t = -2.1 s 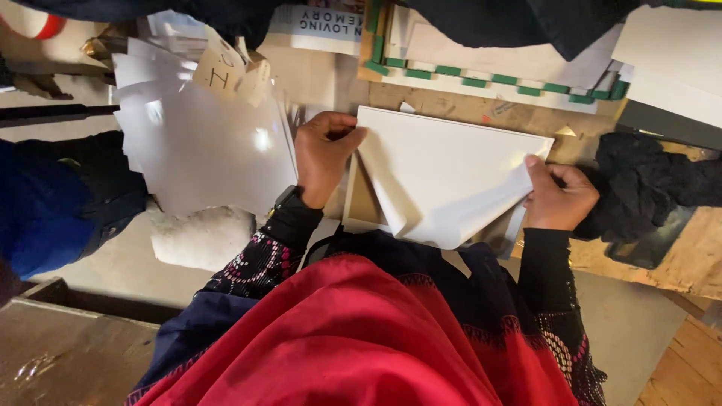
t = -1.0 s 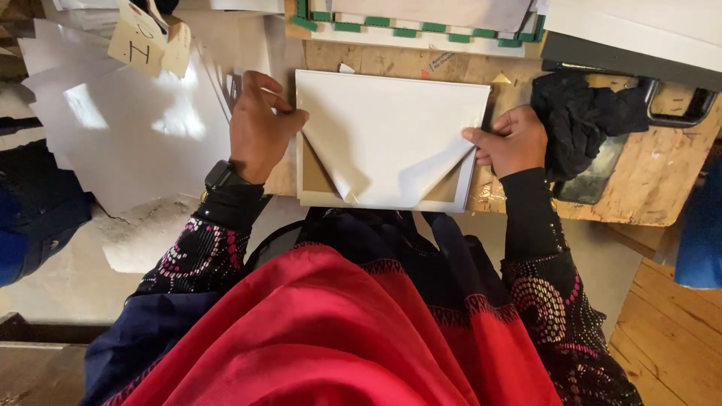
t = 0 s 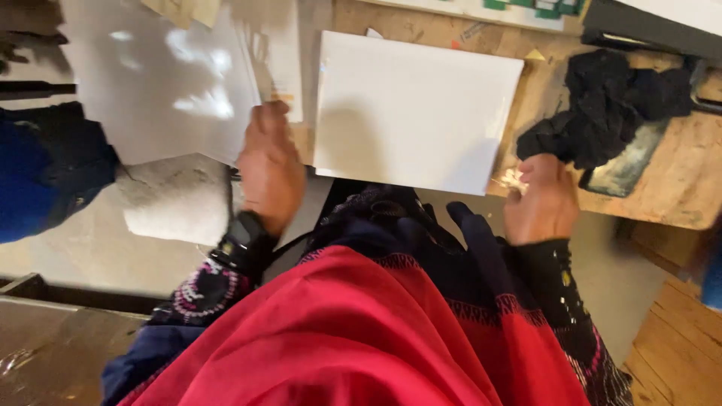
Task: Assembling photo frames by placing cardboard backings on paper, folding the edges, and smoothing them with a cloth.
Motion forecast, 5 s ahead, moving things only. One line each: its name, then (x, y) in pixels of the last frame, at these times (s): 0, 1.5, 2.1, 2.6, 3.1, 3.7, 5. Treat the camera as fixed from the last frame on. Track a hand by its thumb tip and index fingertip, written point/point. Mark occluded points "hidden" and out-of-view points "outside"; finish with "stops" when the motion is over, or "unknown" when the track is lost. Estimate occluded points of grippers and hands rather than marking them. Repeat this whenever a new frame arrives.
black cloth: (598, 109) (345, 117) (335, 60) (464, 75) (411, 98) (423, 102) (573, 73)
left hand: (291, 141)/(292, 108) (305, 165)/(302, 157) (296, 170)/(282, 145) (377, 167)/(343, 109) (372, 124)/(361, 71) (370, 117)/(352, 62) (366, 114)/(343, 60)
right hand: (509, 188)/(522, 171) (339, 173)/(313, 162) (316, 81)/(295, 57) (453, 101)/(448, 60) (418, 134)/(408, 94) (421, 134)/(418, 96) (552, 87)/(548, 73)

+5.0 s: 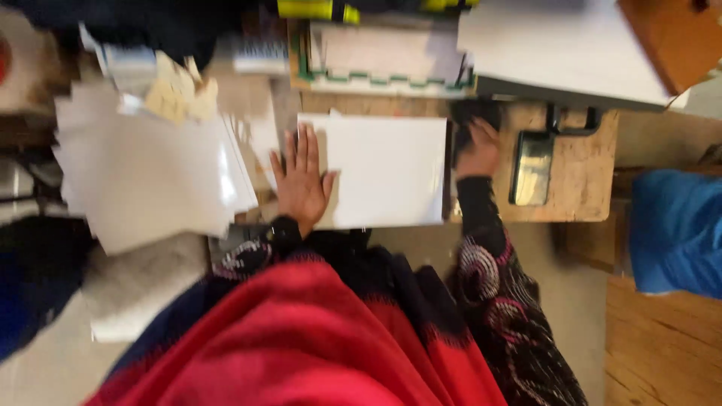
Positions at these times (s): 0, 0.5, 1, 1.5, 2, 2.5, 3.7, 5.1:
black cloth: (476, 122) (468, 127) (479, 122) (476, 129) (480, 131) (448, 177) (456, 206) (407, 162)
left hand: (335, 169)/(311, 131) (334, 174)/(309, 135) (335, 172)/(308, 134) (335, 173)/(310, 133) (333, 168)/(309, 128) (335, 174)/(313, 136) (328, 194)/(318, 127) (317, 218)/(315, 155)
right hand: (465, 132)/(459, 123) (469, 130)/(458, 123) (471, 132)/(462, 118) (470, 136)/(464, 120) (457, 156)/(458, 135) (435, 208)/(429, 186) (454, 224)/(438, 202) (389, 141)/(381, 115)

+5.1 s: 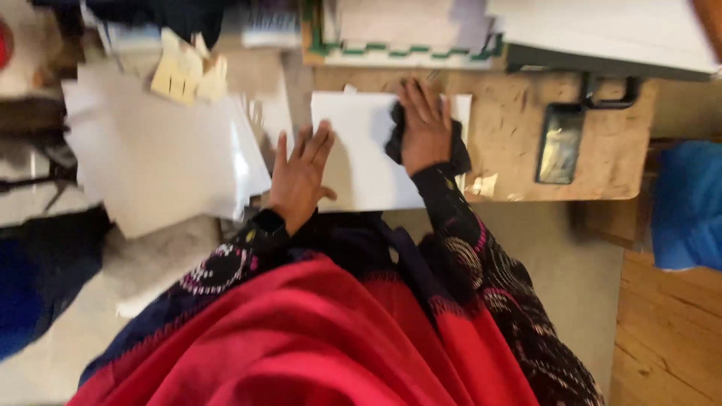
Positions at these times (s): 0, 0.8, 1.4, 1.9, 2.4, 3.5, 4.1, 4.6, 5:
glossy white sheet: (378, 152) (378, 152) (395, 154) (400, 158) (395, 162) (372, 199) (329, 169) hidden hidden
white-edged cardboard backing: hidden hidden hidden hidden hidden (416, 118) (446, 169) (395, 180) (405, 180)
black cloth: (429, 141) (493, 135) (523, 146) stops
left hand: (334, 199)/(332, 134) (334, 180)/(320, 99) (312, 176)/(313, 153) (312, 175)/(315, 159) (315, 169)/(312, 168) (282, 189)/(282, 170) (298, 169)/(308, 158) (349, 192)/(323, 166) (339, 193)/(320, 165)
right hand: (409, 119)/(401, 91) (451, 114)/(450, 92) (473, 175)/(467, 163) (481, 177)/(474, 159) (482, 191)/(479, 184) (468, 187)/(478, 173) (507, 213)/(514, 205) (439, 190)/(462, 162) (439, 197)/(467, 170)

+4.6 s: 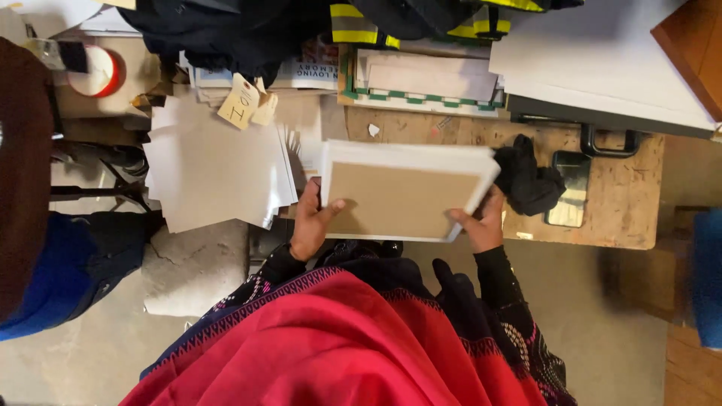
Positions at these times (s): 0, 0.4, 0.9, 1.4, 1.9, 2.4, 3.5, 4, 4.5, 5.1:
white-edged cardboard backing: (403, 197) (410, 196) (405, 179) (403, 179) (404, 178) (412, 183) (329, 217) stops
left hand: (359, 198)/(341, 176) (352, 201)/(338, 176) (370, 171)/(335, 159) (373, 177)/(337, 155) (347, 181)/(339, 165) (342, 182)/(321, 148) (81, 217)/(57, 201) outside outside outside
right hand: (444, 213)/(467, 190) (441, 215)/(467, 193) (440, 178)/(473, 172) (439, 177)/(469, 177) (458, 187)/(476, 167) (474, 186)/(485, 169) unknown

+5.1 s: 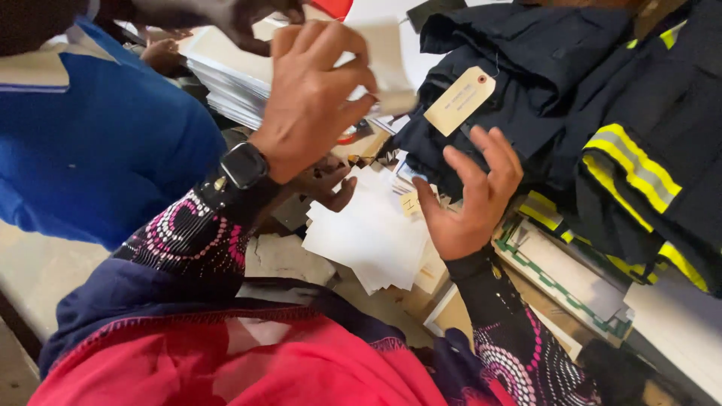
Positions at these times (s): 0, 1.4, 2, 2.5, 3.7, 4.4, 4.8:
glossy white sheet: (372, 62) (557, 348) hidden hidden hidden hidden hidden
glossy white sheet: (372, 62) (579, 345) (521, 333) (530, 314) (526, 316) stops
left hand: (379, 91)/(366, 90) (472, 273)/(451, 273) (465, 282)/(462, 285) (477, 272)/(475, 267) (477, 275)/(484, 268) stops
right hand: (416, 172)/(446, 154) (666, 390)/(681, 405) (567, 373)/(569, 383) (568, 359)/(572, 363) (563, 362)/(569, 371) stops

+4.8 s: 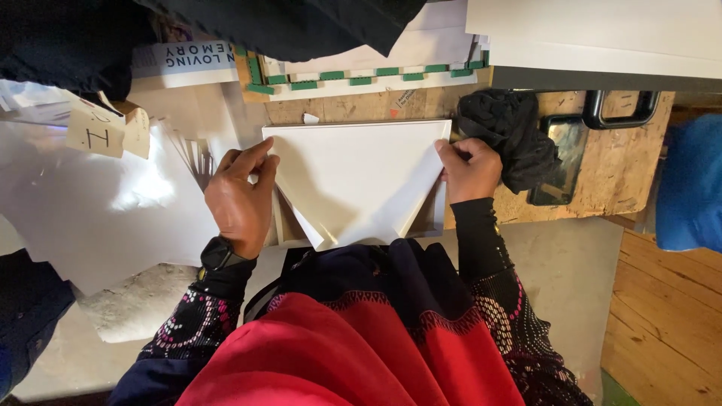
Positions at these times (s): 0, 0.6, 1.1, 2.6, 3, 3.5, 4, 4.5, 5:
glossy white sheet: (357, 180) (364, 177) (366, 176) (362, 193) (366, 207) (362, 193) (357, 191) (343, 196) (346, 190)
left hand: (272, 160)/(272, 143) (267, 163)/(264, 142) (268, 163)/(265, 141) (285, 230)/(263, 168) (277, 251)/(239, 204) (266, 250)/(206, 208) (265, 248)/(205, 205) (264, 246)/(211, 212) (265, 241)/(214, 204)
right hand: (442, 144)/(450, 152) (439, 145)/(447, 157) (440, 145)/(449, 153) (440, 211)/(470, 187) (442, 241)/(467, 209) (440, 229)/(471, 190) (440, 237)/(456, 204) (307, 260)/(289, 241) (306, 251)/(296, 214)

